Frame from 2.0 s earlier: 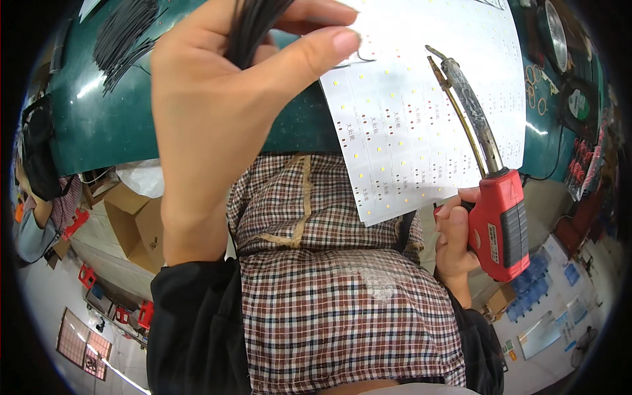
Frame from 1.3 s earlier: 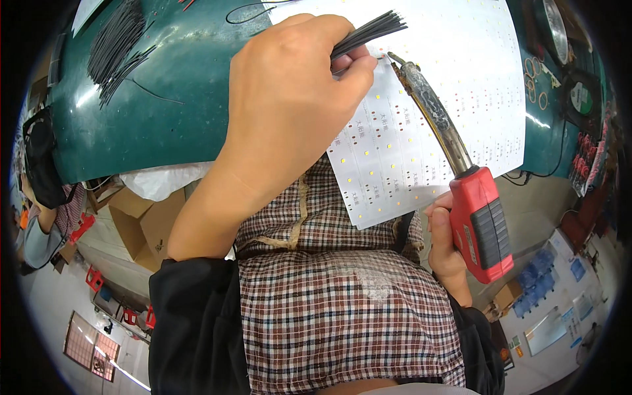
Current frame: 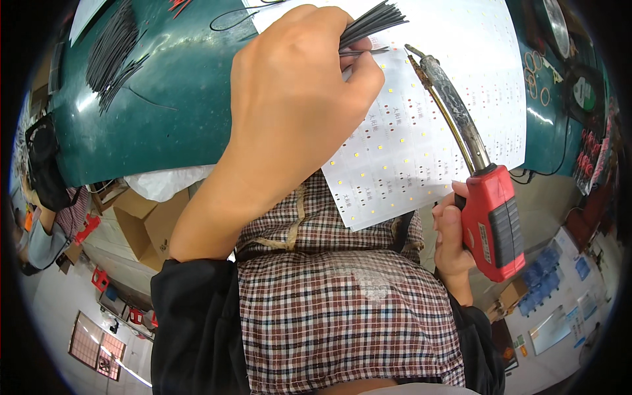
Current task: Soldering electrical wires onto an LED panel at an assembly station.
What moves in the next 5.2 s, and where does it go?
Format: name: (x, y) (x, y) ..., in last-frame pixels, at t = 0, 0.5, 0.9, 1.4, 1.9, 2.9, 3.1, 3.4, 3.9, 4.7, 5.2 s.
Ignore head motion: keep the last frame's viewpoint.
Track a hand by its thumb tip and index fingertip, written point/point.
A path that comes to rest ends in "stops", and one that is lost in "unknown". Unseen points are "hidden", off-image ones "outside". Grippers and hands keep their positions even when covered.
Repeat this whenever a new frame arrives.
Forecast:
red soldering gun: (488, 193) (483, 190) (478, 191) (490, 192) (493, 190) (479, 181) (502, 183) (494, 183) (489, 181) (513, 180) (505, 179)
bundle of black wires: (365, 26) (370, 26) (372, 26) (370, 26) (370, 25) (298, 6) (364, 17) (389, 26) (393, 27) (424, 28) (432, 27)
left hand: (366, 56)/(352, 43) (374, 54)/(359, 51) (373, 55)/(355, 52) (373, 53)/(355, 50) (373, 47)/(351, 33) (391, 15)/(354, 9) (384, 41)/(374, 30) (402, 49)/(378, 37) (402, 49)/(377, 36) (427, 45)/(420, 35) (443, 41)/(428, 30)
right hand: (438, 207)/(446, 192) (440, 203)/(443, 209) (425, 209)/(432, 202) (443, 206)/(447, 205) (445, 204)/(452, 196) (436, 203)/(449, 184) (450, 202)/(462, 182) (449, 198)/(457, 188) (449, 198)/(452, 200) (469, 194)/(478, 176) (465, 192)/(468, 190)

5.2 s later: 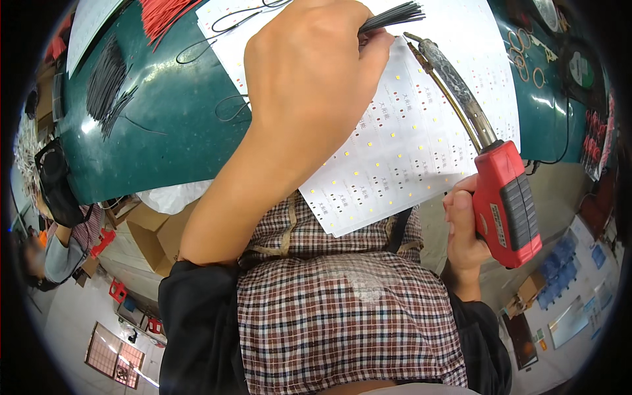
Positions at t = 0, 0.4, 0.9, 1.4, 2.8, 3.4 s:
red soldering gun: (499, 172) (490, 171) (503, 172) (528, 175) (517, 169) (518, 167)
bundle of black wires: (385, 19) (384, 19) (384, 19) (292, 1) (407, 7) (419, 2)
left hand: (400, 31)/(380, 23) (400, 35)/(374, 30) (369, 44)/(348, 42) outside (396, 28)/(369, 26) (419, 18)/(389, 11)
right hand: (455, 190)/(459, 187) (449, 189)/(454, 193) (456, 191)/(460, 190) (480, 187)/(487, 174) (475, 182)/(473, 189) (475, 183)/(473, 186)

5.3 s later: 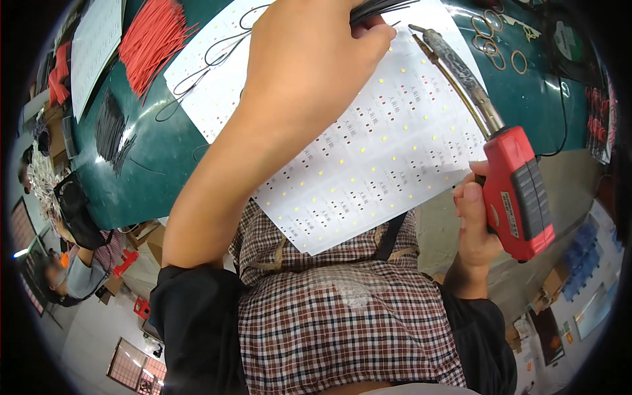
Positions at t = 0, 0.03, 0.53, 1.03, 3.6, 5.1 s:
red soldering gun: (510, 160) (507, 160) (497, 156) (513, 159) (521, 153) (514, 143)
bundle of black wires: (375, 8) (375, 8) (370, 9) (370, 9) (395, 4) outside
left hand: (383, 29)/(357, 27) (380, 32)/(353, 32) (375, 31)/(350, 33) (372, 31)/(346, 35) (385, 24)/(356, 27) (404, 14)/(379, 16)
right hand: (469, 183)/(472, 177) (467, 182)/(471, 175) (458, 182)/(460, 184) (470, 179)/(471, 183) (475, 174)/(477, 176) (476, 164)/(477, 164)

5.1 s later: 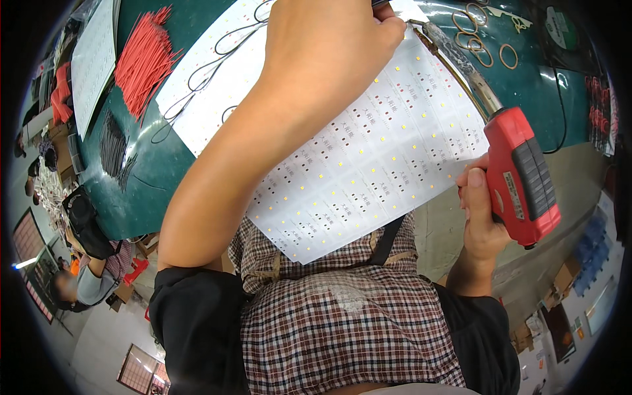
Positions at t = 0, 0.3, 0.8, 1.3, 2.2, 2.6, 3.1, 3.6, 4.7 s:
red soldering gun: (512, 143) (525, 152) (512, 137) (531, 156) (423, 227) (416, 225) (417, 224) (427, 228) (441, 239)
bundle of black wires: (380, 3) (384, 1) outside (319, 64) (235, 180) (246, 180) (244, 176) (243, 176) (217, 192)
left hand: (388, 17)/(363, 22) (389, 16)/(367, 22) (387, 15)/(367, 23) (389, 17)/(366, 22) (250, 192)/(243, 190) (257, 185)/(250, 185) (259, 185)/(249, 188) (261, 189)/(248, 190) (245, 198)/(242, 183)
right hand: (473, 167)/(474, 167) (480, 173)/(482, 166) (473, 167)/(481, 155) (487, 176)/(491, 165) (392, 256)/(395, 246) (385, 254)/(388, 243) (386, 254)/(388, 243) (393, 252)/(394, 243) (397, 255)/(400, 244)

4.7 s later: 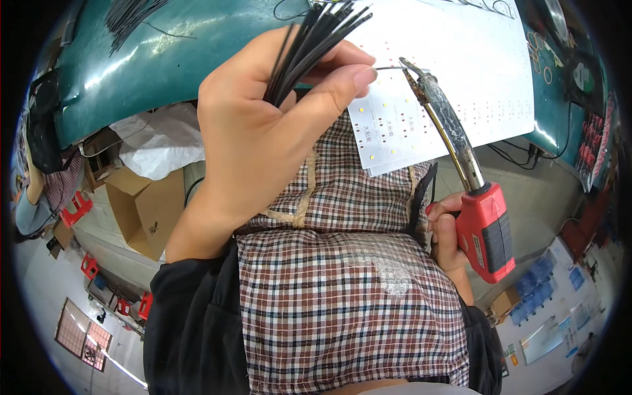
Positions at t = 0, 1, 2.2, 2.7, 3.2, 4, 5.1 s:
red soldering gun: (480, 202) (458, 194) (480, 196) (470, 189) (463, 189) (493, 192) (468, 187)
bundle of black wires: (306, 49) (339, 56) (359, 52) (370, 53) (372, 50) (295, 16) (390, 38)
left hand: (354, 68)/(350, 54) (350, 75)/(332, 69) (352, 56)/(345, 47) (369, 63)/(360, 53) (376, 64)/(353, 56) (365, 46)/(348, 22) (387, 61)/(371, 56)
right hand: (432, 215)/(434, 204) (414, 211)/(422, 200) (432, 208)/(434, 204) (425, 206)/(429, 197) (418, 207)/(427, 193) (452, 200)/(448, 204) (423, 203)/(433, 192)

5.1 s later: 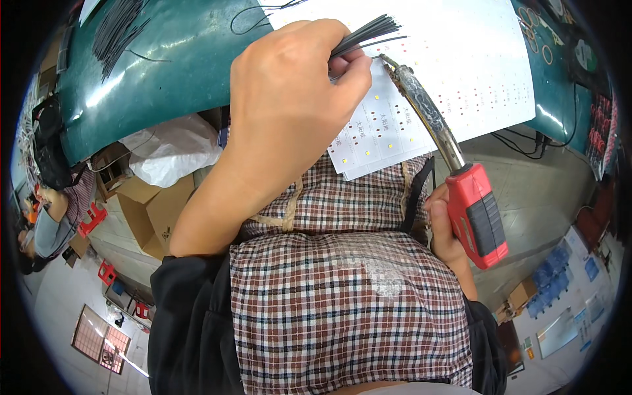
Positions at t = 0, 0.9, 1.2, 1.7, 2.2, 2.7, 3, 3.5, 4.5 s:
red soldering gun: (467, 186) (487, 190) (483, 189) (477, 186) (492, 190) (500, 191) (490, 191) (481, 186) (499, 190)
bundle of black wires: (360, 37) (376, 30) (379, 29) (383, 34) (381, 34) (381, 6) (400, 26) (403, 28) (426, 28)
left hand: (360, 61)/(342, 58) (374, 52)/(361, 35) (377, 59)/(359, 45) (387, 59)/(357, 52) (385, 60)/(355, 48) (431, 29)/(407, 13) (404, 51)/(379, 40) (403, 52)/(376, 43) (419, 47)/(406, 31)
right hand: (420, 204)/(430, 192) (443, 203)/(445, 198) (439, 202)/(446, 187) (430, 200)/(434, 192) (449, 199)/(446, 203) (457, 198)/(454, 203) (448, 200)/(450, 194) (434, 200)/(438, 193) (458, 197)/(457, 194)

